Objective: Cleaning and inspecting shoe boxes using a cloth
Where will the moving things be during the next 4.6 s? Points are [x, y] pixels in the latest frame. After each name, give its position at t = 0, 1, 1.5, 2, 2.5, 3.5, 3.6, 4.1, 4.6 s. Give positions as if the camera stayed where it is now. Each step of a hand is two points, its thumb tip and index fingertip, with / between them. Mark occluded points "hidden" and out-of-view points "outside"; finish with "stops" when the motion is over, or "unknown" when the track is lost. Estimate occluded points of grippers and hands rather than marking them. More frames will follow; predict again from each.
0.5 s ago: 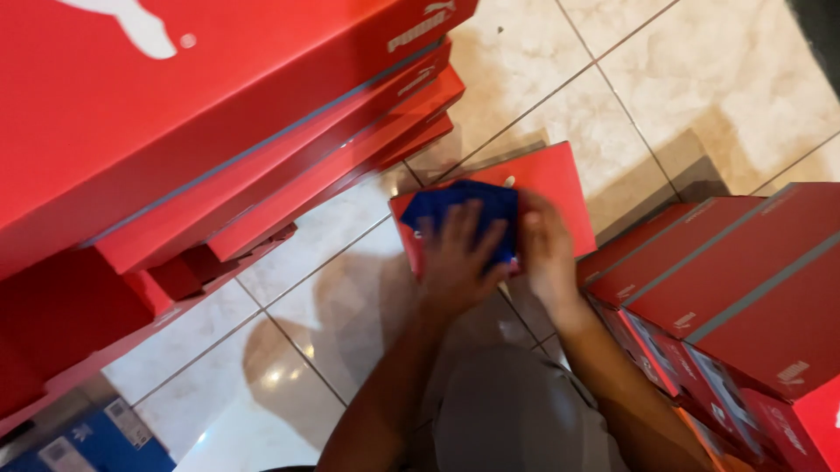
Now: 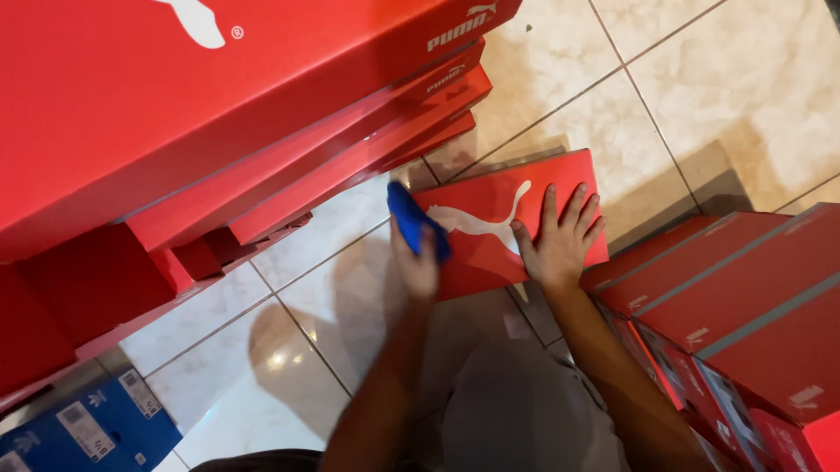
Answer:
red Puma shoe box: [501, 226] [487, 252] [488, 254] [490, 250] [492, 251] [550, 191] [550, 186] [508, 217] [501, 220]
blue cloth: [417, 222] [510, 180] [421, 227] [493, 190] [551, 277] [530, 227] [497, 230] [506, 200] [486, 159]
left hand: [431, 224]/[396, 208] [526, 185]/[515, 173] [431, 224]/[425, 221] [523, 241]/[526, 194] [452, 243]/[448, 217] [505, 227]/[503, 166] [494, 249]/[488, 160] [428, 290]/[430, 209] [401, 275]/[415, 198]
right hand: [511, 223]/[549, 186] [488, 252]/[518, 207] [489, 251]/[520, 209] [515, 257]/[552, 213] [538, 298]/[580, 264] [474, 263]/[478, 227] [464, 255]/[465, 213] [465, 218]/[466, 222] [452, 199]/[499, 148]

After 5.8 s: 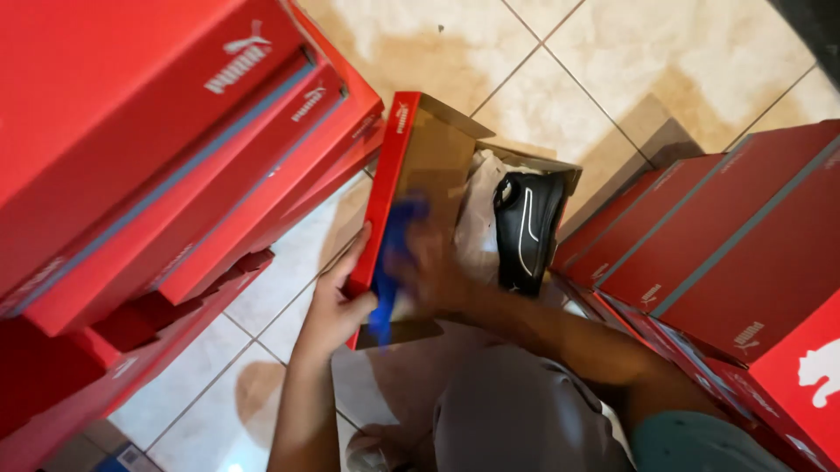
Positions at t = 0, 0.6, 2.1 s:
blue cloth: [395, 262] [418, 276] [500, 326]
left hand: [371, 297]/[369, 223] [373, 302]/[370, 227] [400, 314]/[410, 237]
right hand: [407, 274]/[403, 243] [431, 299]/[414, 269] [518, 337]/[502, 320]

